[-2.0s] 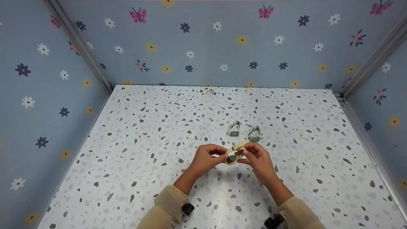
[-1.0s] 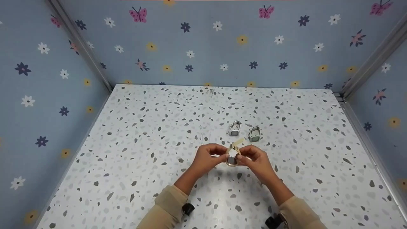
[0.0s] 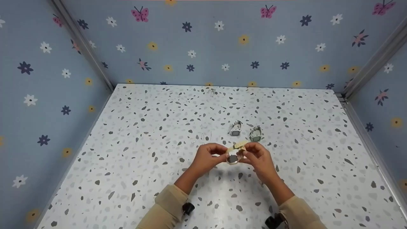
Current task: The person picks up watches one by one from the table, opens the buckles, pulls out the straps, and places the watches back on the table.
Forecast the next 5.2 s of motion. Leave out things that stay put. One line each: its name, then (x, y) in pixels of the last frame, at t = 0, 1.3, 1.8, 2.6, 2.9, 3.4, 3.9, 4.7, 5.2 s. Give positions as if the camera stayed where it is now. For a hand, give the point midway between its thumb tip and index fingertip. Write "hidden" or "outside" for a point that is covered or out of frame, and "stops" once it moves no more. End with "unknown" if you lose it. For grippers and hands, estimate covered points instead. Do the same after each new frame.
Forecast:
cream yellow wristwatch: (234, 156) (234, 155) (234, 154) (235, 154) (236, 152) (235, 153) (237, 152) (225, 148) (229, 147)
left hand: (225, 150) (223, 148) (222, 148) (221, 147) (219, 145) (218, 145) (217, 143) (211, 134) (217, 134)
right hand: (238, 147) (241, 145) (242, 145) (243, 143) (247, 142) (246, 142) (247, 140) (236, 154) (227, 145)

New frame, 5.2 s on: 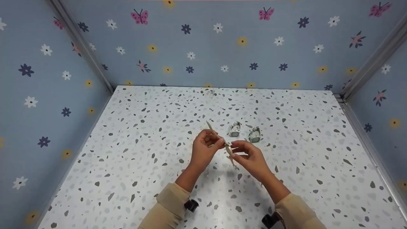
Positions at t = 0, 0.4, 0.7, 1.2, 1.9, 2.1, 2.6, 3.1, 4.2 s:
cream yellow wristwatch: (228, 148) (229, 150) (229, 152) (229, 152) (229, 152) (228, 153) (219, 151) (211, 144) (203, 134)
left hand: (216, 134) (219, 135) (220, 135) (220, 136) (221, 137) (220, 137) (211, 135) (203, 129) (193, 122)
right hand: (226, 146) (225, 147) (225, 147) (225, 146) (225, 147) (225, 147) (235, 149) (253, 145) (271, 136)

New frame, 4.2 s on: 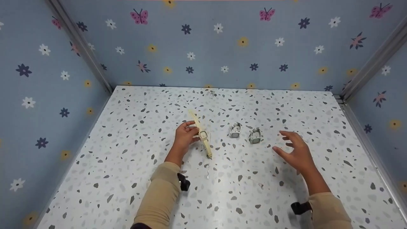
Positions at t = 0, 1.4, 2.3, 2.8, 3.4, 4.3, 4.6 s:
left hand: (193, 122) (190, 129) (212, 126) (221, 129) (227, 126) (229, 131) (231, 132)
right hand: (271, 137) (270, 133) (264, 135) (259, 136) (253, 138) (248, 139) (247, 138)

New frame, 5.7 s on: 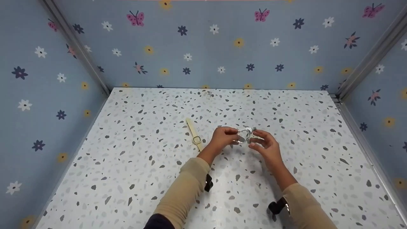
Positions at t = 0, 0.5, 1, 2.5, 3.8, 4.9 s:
white wristwatch: (245, 135) (246, 140) (244, 141) (241, 144) stops
left hand: (235, 132) (237, 136) (237, 137) (234, 139) stops
right hand: (247, 134) (245, 136) (243, 139) (239, 140) (238, 141) (241, 139)

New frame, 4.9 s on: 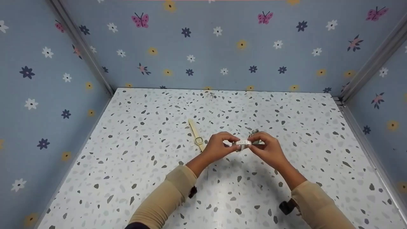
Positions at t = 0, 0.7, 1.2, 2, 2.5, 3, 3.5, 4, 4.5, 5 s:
right hand: (243, 140) (245, 139) (244, 139) (245, 139) (248, 138) (249, 136) (249, 137) (248, 141) (250, 139) (252, 138)

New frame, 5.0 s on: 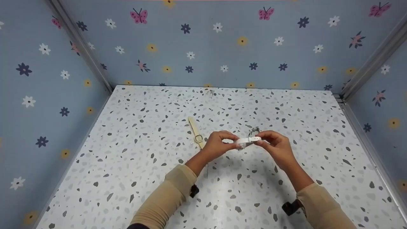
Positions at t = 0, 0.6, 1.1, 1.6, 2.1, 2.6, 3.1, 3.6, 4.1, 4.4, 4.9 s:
left hand: (236, 140) (235, 140) (236, 142) (234, 143) (235, 145) (239, 143) (245, 144) (244, 144) (242, 143) (241, 144) (239, 148)

